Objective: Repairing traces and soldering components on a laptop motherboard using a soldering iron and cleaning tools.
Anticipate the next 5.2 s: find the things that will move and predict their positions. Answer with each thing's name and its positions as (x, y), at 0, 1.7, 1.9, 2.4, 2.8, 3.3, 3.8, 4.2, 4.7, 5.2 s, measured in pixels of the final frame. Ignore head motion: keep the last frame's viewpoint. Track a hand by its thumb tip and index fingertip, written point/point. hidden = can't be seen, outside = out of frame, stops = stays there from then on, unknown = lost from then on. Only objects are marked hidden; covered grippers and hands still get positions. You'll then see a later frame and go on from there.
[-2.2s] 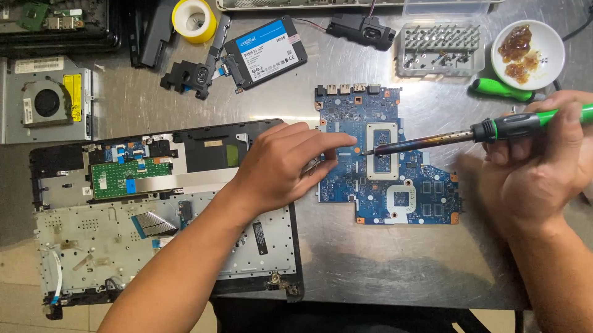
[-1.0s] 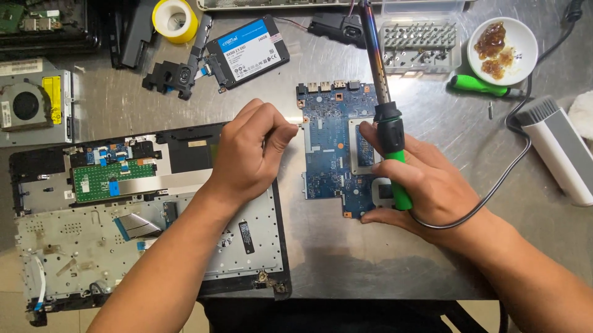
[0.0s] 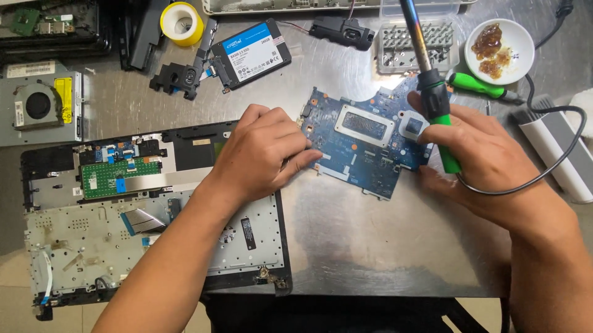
green and black soldering iron: (432, 85) (494, 159) (483, 147) (444, 187) (429, 209) (419, 205) (413, 203) (421, 204) stops
blue laptop motherboard: (371, 137) (385, 165) stops
thin solder wire: hidden (309, 167) (313, 170) (314, 200) (312, 200) (314, 202) stops
left hand: (322, 154)/(296, 156) (308, 170)/(294, 164) (311, 167)/(303, 169) (322, 182)/(309, 193) (308, 180)/(303, 191) (314, 180)/(306, 194) (321, 181)/(310, 194) stops
right hand: (420, 171)/(421, 134) (580, 149)/(554, 152) (547, 118)/(551, 133) (500, 165)/(502, 175) (462, 225)/(471, 205) (467, 193)/(469, 206) (476, 205)/(461, 204) (478, 218)/(467, 200) (476, 194)/(469, 204) (466, 187)/(464, 203)

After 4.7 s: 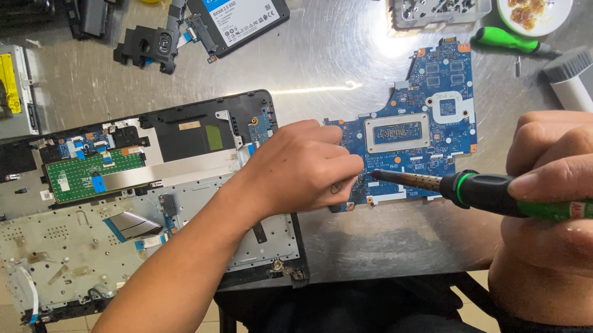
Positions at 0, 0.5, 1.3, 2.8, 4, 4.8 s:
green and black soldering iron: (471, 190) (471, 189) (471, 191) (471, 191) (549, 162) outside
thin solder wire: (335, 188) (336, 188) (338, 187) (340, 186) (326, 174) (325, 153)
left hand: (337, 163)/(331, 179) (338, 162)/(333, 181) (347, 162)/(334, 179) (354, 163)/(334, 179) (343, 159)/(323, 171) (342, 150)/(322, 155)
right hand: (559, 179)/(531, 186) (536, 168)/(529, 186) (539, 195)/(521, 192) (511, 170)/(521, 192) outside outside

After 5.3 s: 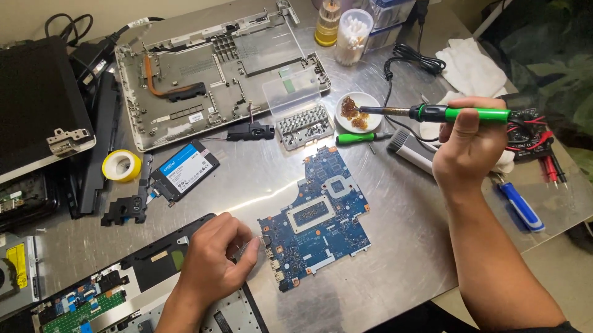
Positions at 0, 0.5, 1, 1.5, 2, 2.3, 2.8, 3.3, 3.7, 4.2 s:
green and black soldering iron: (431, 113) (421, 113) (417, 115) (423, 117) (419, 118) (428, 121) (384, 181) (368, 213) (367, 215) (360, 225)
thin solder wire: (248, 243) (246, 244) (238, 242) (243, 235) (243, 235) (241, 233) (246, 234) (253, 240) (255, 240) (263, 245)
left hand: (258, 239)/(247, 248) (252, 240)/(247, 244) (241, 247)/(235, 245) (233, 246)/(235, 242) (233, 245)/(234, 243) (232, 244)/(234, 240) (241, 239)/(239, 240) (266, 245)/(248, 239) (264, 236)/(253, 235) (271, 242)/(271, 236)
right hand: (470, 111)/(457, 107) (455, 109)/(445, 108) (451, 110)/(442, 111) (460, 115)/(449, 113) (453, 115)/(443, 113) (482, 127)/(464, 118) (434, 150)/(415, 153) (416, 194)/(399, 188) (415, 200)/(398, 193) (407, 216)/(389, 202)

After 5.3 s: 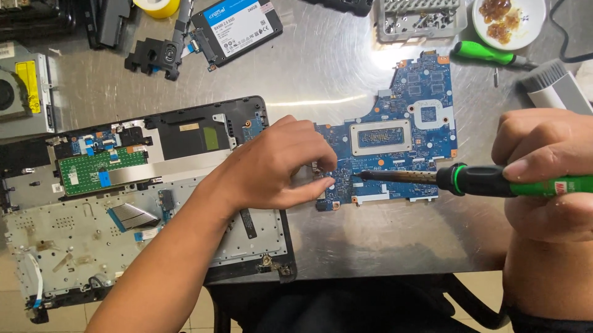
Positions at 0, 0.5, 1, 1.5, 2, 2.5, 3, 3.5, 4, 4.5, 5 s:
thin solder wire: (320, 170) (322, 172) (325, 178) (325, 179) (325, 180) (321, 174) (319, 157) hidden hidden hidden hidden
left hand: (333, 180)/(328, 173) (328, 182)/(339, 167) (330, 186)/(338, 176) (330, 186)/(337, 177) (330, 189)/(337, 181) (330, 180)/(333, 174) (325, 159)/(324, 155) stops
right hand: (571, 195)/(515, 169) (533, 198)/(517, 179) (559, 208)/(517, 179) (537, 199)/(519, 181) (554, 200)/(517, 180) (556, 202)/(521, 185) (585, 196)/(531, 166) (577, 188)/(524, 170) (576, 189)/(522, 167) (584, 183)/(532, 164) (541, 158)/(528, 160)

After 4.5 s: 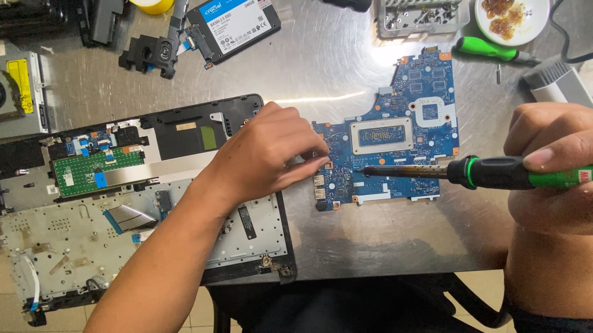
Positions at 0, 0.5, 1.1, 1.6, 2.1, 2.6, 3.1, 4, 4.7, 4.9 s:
right hand: (589, 183)/(535, 164) (544, 158)/(532, 159) (535, 153)/(529, 162) outside/(537, 163) (589, 193)/(534, 163) (576, 187)/(527, 161) (580, 193)/(526, 162) (582, 189)/(527, 162) (579, 193)/(525, 162) (583, 185)/(532, 161)

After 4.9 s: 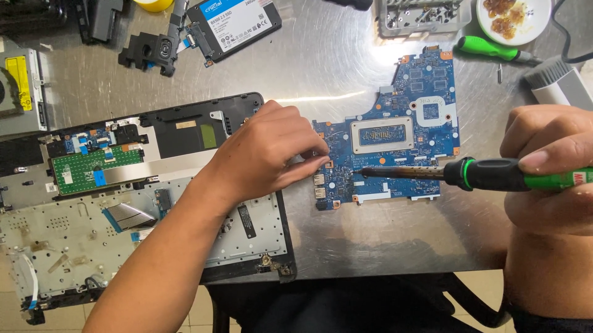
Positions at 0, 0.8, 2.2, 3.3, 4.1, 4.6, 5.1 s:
green and black soldering iron: (469, 174) (469, 170) (472, 169) (486, 136) (476, 133) (469, 133) (466, 131)
left hand: (325, 158)/(322, 155) (326, 158)/(321, 155) (325, 159)/(321, 154) (325, 158)/(320, 156) (325, 163)/(319, 132) (326, 183)/(322, 136) (327, 182)/(323, 135)
right hand: (585, 186)/(533, 161) (578, 166)/(529, 155) (541, 151)/(534, 154) (567, 72)/(548, 117) (527, 85)/(515, 104) (520, 85)/(515, 99) (518, 87)/(509, 99)

